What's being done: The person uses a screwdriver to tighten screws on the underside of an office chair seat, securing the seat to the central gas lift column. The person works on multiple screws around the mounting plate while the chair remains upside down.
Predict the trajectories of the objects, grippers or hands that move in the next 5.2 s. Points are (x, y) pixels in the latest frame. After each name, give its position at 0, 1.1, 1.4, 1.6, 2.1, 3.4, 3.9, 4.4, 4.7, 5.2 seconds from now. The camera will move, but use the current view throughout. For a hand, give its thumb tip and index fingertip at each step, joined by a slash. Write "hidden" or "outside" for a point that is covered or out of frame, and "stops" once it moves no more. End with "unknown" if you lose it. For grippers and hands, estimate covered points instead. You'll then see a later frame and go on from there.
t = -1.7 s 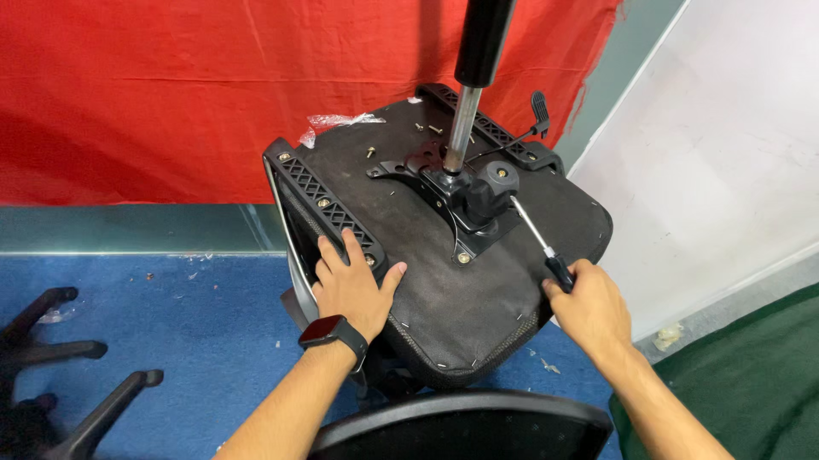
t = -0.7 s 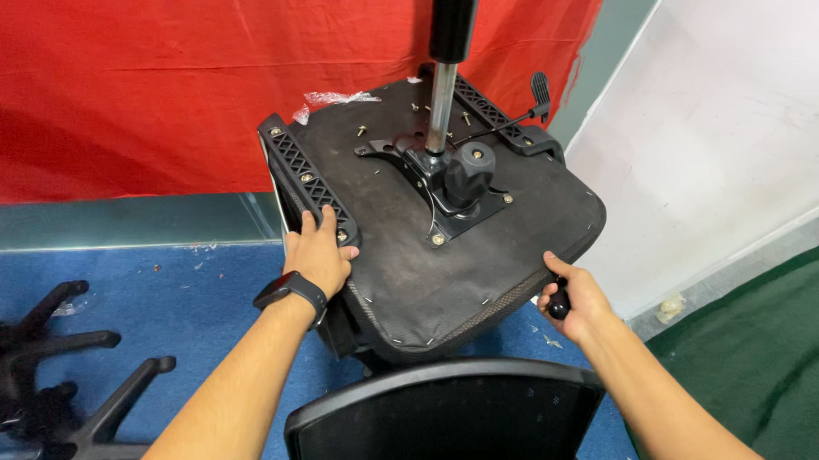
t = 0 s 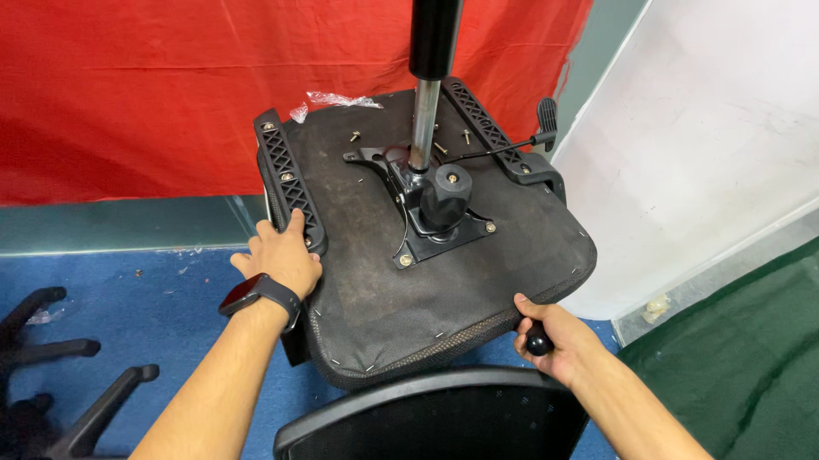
black-handled screwdriver: (539, 340) (445, 206) (423, 199) (418, 196) (400, 198) (398, 215) (390, 211) (387, 220) (406, 220) (405, 206)
black office chair seat with gas lift column: (422, 230) (404, 220) stops
brass-colored screw: (404, 259) (404, 259) (404, 259) (404, 259) hidden hidden hidden hidden (362, 247) (346, 240)
left hand: (314, 263)/(298, 214) (401, 254)/(397, 245) (400, 260)/(395, 253) (401, 260)/(395, 254) (398, 261)/(392, 252) (398, 264)/(392, 252) stops
right hand: (518, 297)/(526, 306) (435, 211)/(449, 182) (408, 204)/(425, 178) (409, 195)/(426, 167) (391, 194)/(406, 167) (389, 205)/(423, 170) (383, 207)/(386, 185) (382, 233)/(345, 203) (410, 222)/(394, 217) (393, 223)/(373, 161)

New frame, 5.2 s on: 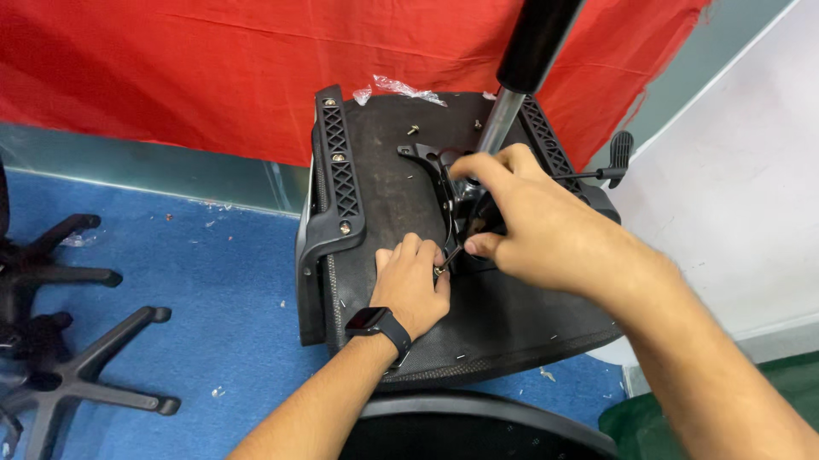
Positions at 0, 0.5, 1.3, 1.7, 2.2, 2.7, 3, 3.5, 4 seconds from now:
black-handled screwdriver: (475, 225) (469, 223) (458, 214) (469, 211) (469, 201) (461, 211) (463, 197) (469, 209) (464, 205)
right hand: (460, 241)/(449, 171) (478, 206)/(509, 200) (448, 226)/(442, 203) (455, 210)/(456, 184) (451, 211)/(446, 160) (467, 194)/(508, 181) (442, 206)/(477, 157) (469, 219)/(456, 195) (447, 225)/(452, 157)

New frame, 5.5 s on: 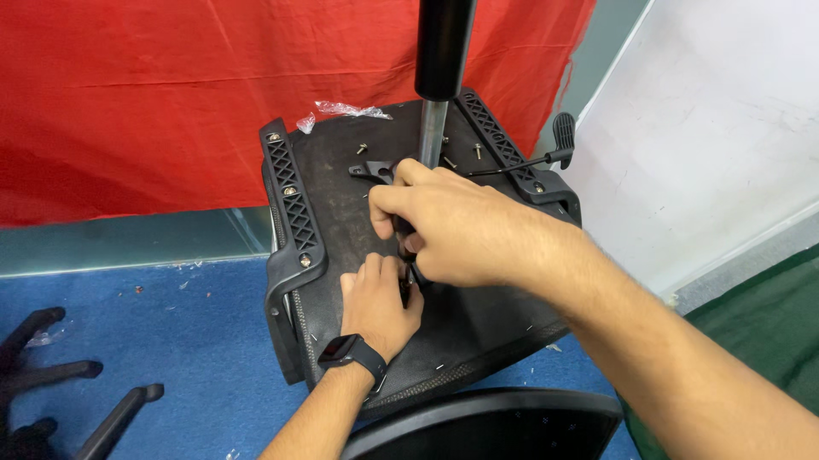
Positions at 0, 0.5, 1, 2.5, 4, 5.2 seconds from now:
black-handled screwdriver: (404, 236) (409, 246) (410, 234) (411, 241) (406, 270) (407, 206)
right hand: (399, 251)/(373, 234) (375, 217)/(399, 163) (395, 203)/(426, 185) (394, 219)/(410, 172) (371, 227)/(399, 176) (392, 213)/(424, 168)

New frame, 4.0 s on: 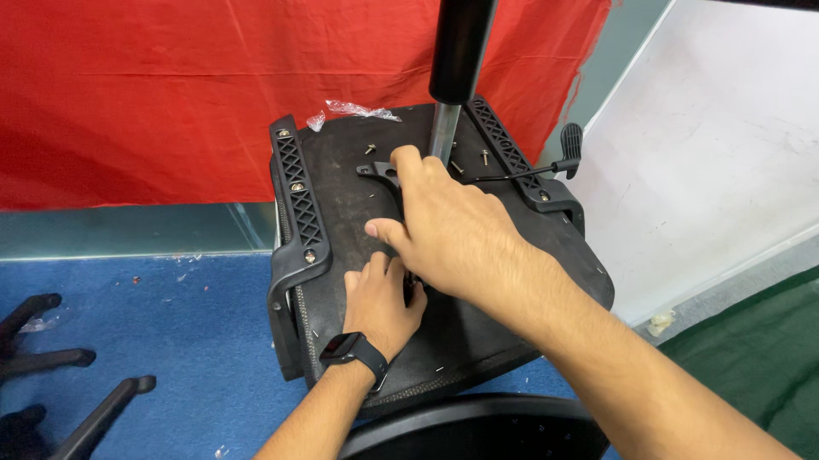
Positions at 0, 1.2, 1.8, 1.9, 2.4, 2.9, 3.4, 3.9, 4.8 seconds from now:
black-handled screwdriver: (413, 271) (417, 207) (428, 212) (434, 200) (449, 212) (420, 224) (417, 232) (409, 231) (407, 231)
right hand: (381, 227)/(410, 177) (402, 214)/(435, 170) (422, 214)/(430, 187) (437, 203)/(455, 182) (458, 197)/(481, 176) (410, 216)/(424, 200) (403, 226)/(412, 208) (400, 237)/(377, 226) (383, 233)/(355, 158)

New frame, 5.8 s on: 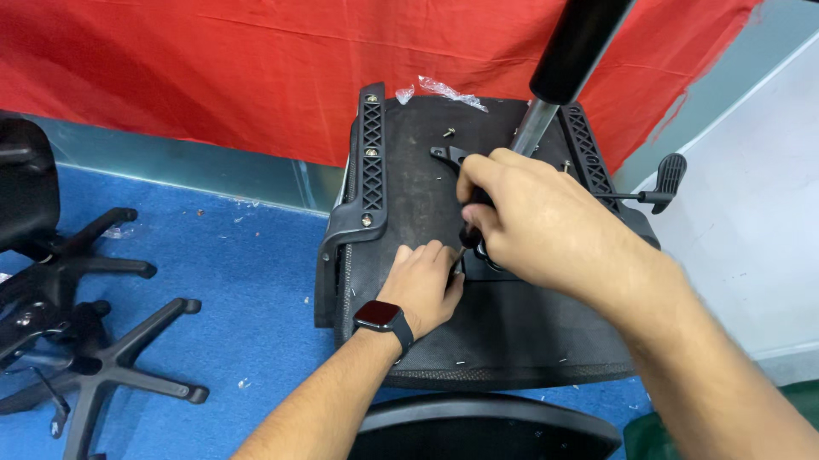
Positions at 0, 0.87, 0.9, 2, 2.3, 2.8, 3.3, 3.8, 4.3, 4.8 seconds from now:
black-handled screwdriver: (473, 227) (468, 225) (468, 225) (462, 231) (469, 225) (471, 230) (469, 228) (622, 242) (704, 262) (706, 268)
left hand: (460, 277)/(456, 264) (459, 276)/(449, 270) (459, 276)/(449, 270) (460, 278)/(450, 268) (460, 280)/(449, 267) (456, 280)/(448, 269) (454, 279)/(448, 270) (449, 278)/(441, 264) (435, 276)/(438, 263) (410, 263)/(406, 244)
right hand: (476, 218)/(474, 200) (453, 204)/(477, 180) (455, 204)/(469, 184) (435, 206)/(467, 154) (460, 230)/(450, 205) (468, 202)/(524, 183) (464, 212)/(477, 193) (638, 229)/(643, 216) (721, 252)/(725, 236) (731, 257)/(733, 234)

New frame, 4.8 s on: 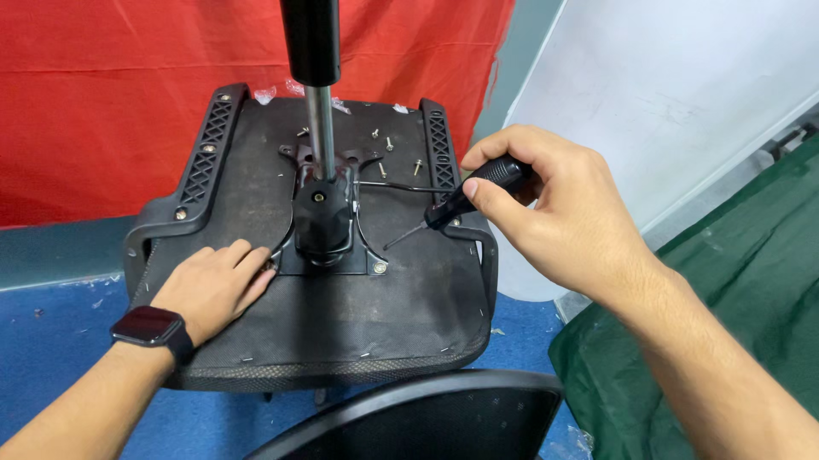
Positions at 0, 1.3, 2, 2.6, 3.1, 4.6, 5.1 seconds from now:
black-handled screwdriver: (461, 201) (421, 213) (418, 219) (417, 215) (391, 228) (384, 218) (386, 222)
left hand: (270, 278)/(262, 261) (382, 272)/(383, 258) (382, 272)/(385, 260) (386, 276)/(388, 262) (382, 280)/(384, 263) stops
right hand: (470, 186)/(471, 167) (420, 208)/(428, 186) (415, 212)/(424, 190) (408, 193)/(456, 180) (353, 206)/(418, 200) (383, 216)/(364, 183) (374, 212)/(397, 182)

